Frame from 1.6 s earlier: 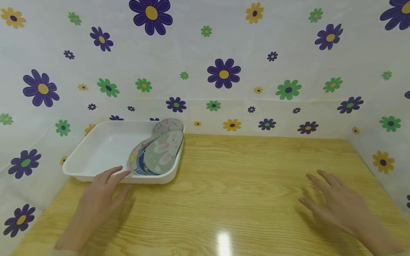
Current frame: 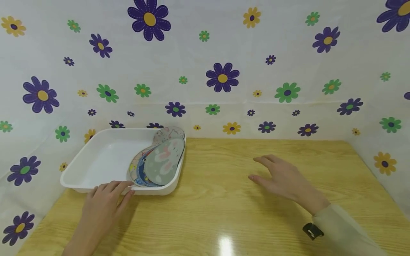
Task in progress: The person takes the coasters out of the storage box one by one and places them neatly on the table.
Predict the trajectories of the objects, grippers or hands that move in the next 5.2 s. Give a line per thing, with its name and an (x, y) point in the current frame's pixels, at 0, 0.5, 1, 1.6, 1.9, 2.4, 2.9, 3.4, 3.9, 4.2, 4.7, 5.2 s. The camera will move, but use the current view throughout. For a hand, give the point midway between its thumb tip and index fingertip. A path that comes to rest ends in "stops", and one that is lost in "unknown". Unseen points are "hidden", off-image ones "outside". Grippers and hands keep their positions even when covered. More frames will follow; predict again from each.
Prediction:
right hand: (243, 164) (229, 161) (220, 159) (212, 158) (210, 158) (206, 157) (197, 157) (191, 157) (185, 153) (181, 150) (176, 149) (176, 149)

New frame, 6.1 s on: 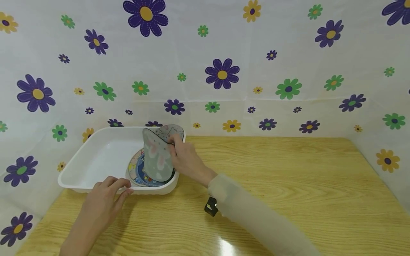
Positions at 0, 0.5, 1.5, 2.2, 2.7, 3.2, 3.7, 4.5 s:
green bunny coaster: (158, 155) (163, 154) (172, 153) (182, 154) (185, 154) (192, 152) (201, 149) (216, 145)
right hand: (165, 143) (172, 143) (186, 149) (195, 148) (199, 148) (207, 146) (216, 145) (231, 142)

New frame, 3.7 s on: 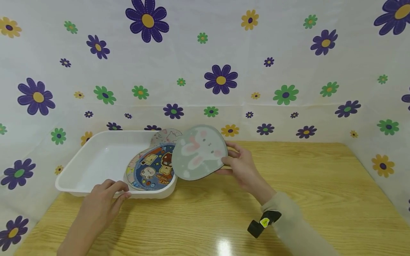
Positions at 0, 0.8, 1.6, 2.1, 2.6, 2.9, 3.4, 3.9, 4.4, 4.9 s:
green bunny coaster: (199, 152) (215, 148) (230, 149) (241, 150) (250, 151) (255, 152) (263, 153) (271, 154) (279, 155) (286, 156)
right hand: (215, 149) (229, 146) (244, 148) (254, 149) (262, 151) (267, 152) (275, 154) (282, 156) (289, 158) (295, 158)

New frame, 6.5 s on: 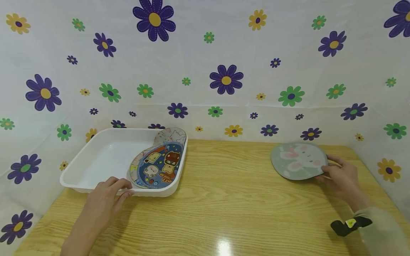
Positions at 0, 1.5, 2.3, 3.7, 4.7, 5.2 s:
green bunny coaster: (299, 161) (318, 164) stops
right hand: (308, 158) (332, 161) (334, 165) (289, 154) (268, 156) (258, 156)

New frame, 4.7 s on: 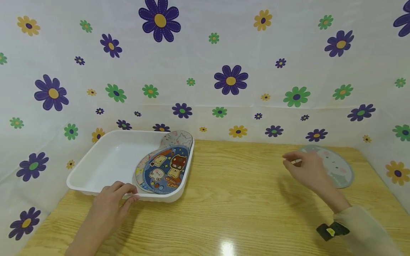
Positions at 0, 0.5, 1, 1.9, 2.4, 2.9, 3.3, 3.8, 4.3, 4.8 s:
right hand: (273, 157) (262, 156) (253, 157) (237, 156) (229, 155) (221, 155) (209, 155) (200, 155) (187, 154) (178, 152)

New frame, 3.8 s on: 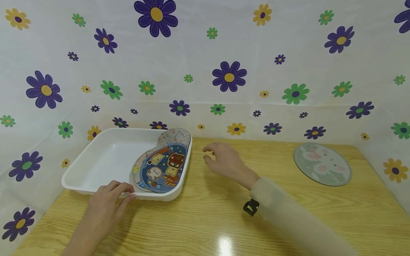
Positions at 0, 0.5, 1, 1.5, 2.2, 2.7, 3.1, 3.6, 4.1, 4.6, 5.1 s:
blue cartoon coaster: (163, 168) (163, 168) (163, 168) (163, 168) (162, 168) (161, 168) (161, 167) (161, 165) (165, 163) (168, 161) (170, 161)
right hand: (198, 153) (185, 152) (176, 151) (172, 149) (169, 151) (166, 147) (170, 152) (171, 145) (178, 148) (181, 149) (184, 149)

